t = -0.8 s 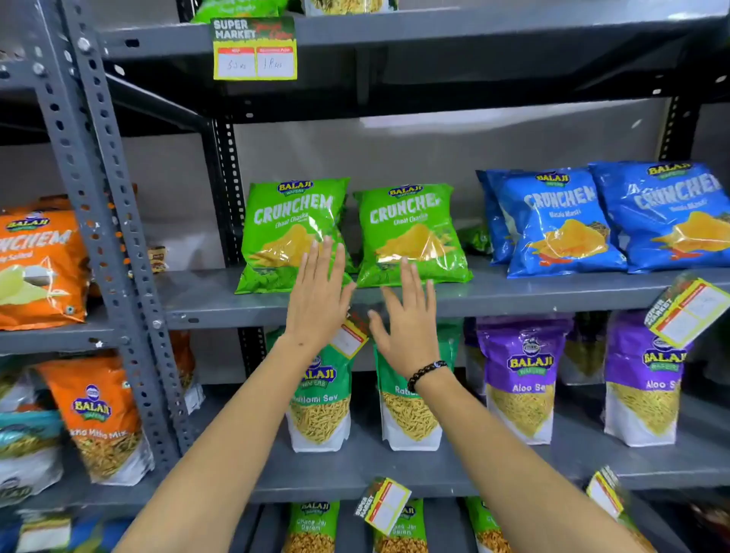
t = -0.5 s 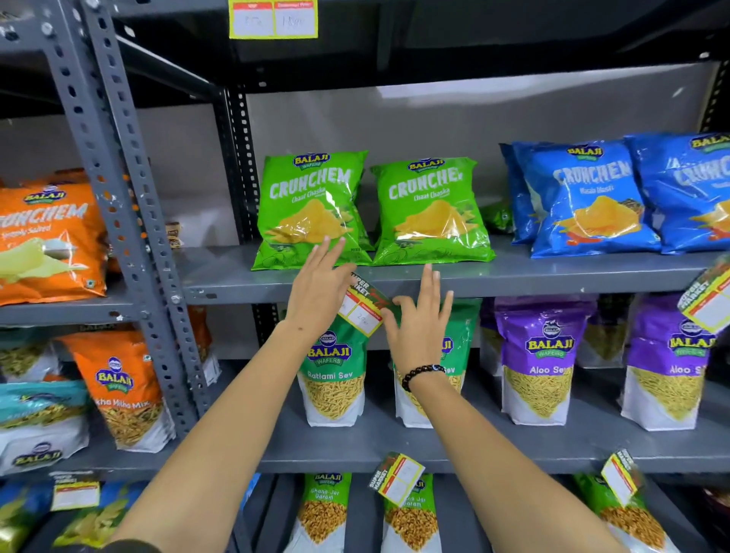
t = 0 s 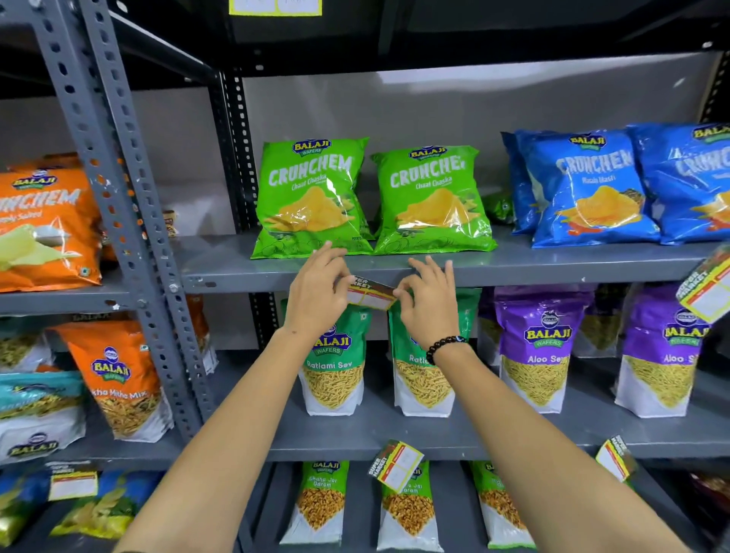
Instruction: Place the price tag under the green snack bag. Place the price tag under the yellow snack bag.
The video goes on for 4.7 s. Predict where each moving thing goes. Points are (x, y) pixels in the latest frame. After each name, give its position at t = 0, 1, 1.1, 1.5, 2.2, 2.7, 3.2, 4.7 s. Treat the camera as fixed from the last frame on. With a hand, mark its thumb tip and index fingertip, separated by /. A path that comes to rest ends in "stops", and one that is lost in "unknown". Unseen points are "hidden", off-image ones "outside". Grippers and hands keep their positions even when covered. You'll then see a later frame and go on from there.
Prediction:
yellow supermarket price tag: (396, 465) (396, 465) (396, 465) (396, 465) (396, 465) (379, 467) (375, 469) (382, 467)
left hand: (348, 278)/(346, 283) (373, 268)/(344, 258) (373, 268)/(344, 258) (358, 347)/(326, 320) (373, 469)/(368, 472) (350, 466)/(352, 471) (347, 465)/(350, 468) (371, 450)/(352, 431)
right hand: (400, 290)/(402, 292) (379, 268)/(408, 256) (379, 268)/(408, 256) (398, 351)/(403, 323) (395, 442)/(395, 440) (404, 454)/(406, 454) (394, 460)/(393, 447) (390, 450)/(399, 429)

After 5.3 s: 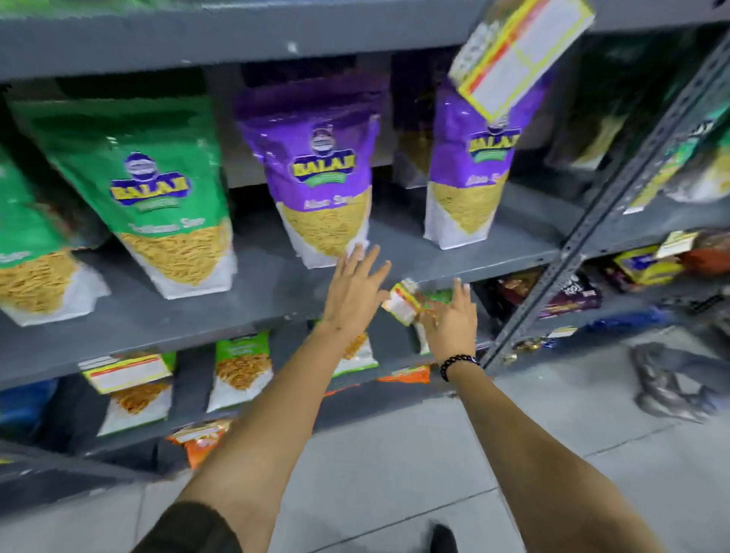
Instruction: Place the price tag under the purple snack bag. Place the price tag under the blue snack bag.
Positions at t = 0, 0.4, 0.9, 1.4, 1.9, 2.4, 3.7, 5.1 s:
yellow supermarket price tag: (403, 301) (403, 301) (417, 303) (432, 305) (434, 294) (438, 297) (491, 311) (491, 311)
yellow supermarket price tag: (519, 51) (519, 51) (519, 51) (519, 51) (519, 51) (519, 51) (503, 57) (500, 49)
left hand: (388, 290)/(386, 257) (408, 275)/(405, 277) (405, 272)/(406, 278) (399, 302)/(405, 303) (401, 288)/(402, 287) (418, 285)/(398, 275) (459, 45)/(449, 63) outside
right hand: (429, 313)/(429, 304) (431, 306)/(428, 303) (436, 299)/(433, 305) (452, 286)/(451, 289) (449, 279)/(451, 278) (433, 280)/(446, 264) outside outside

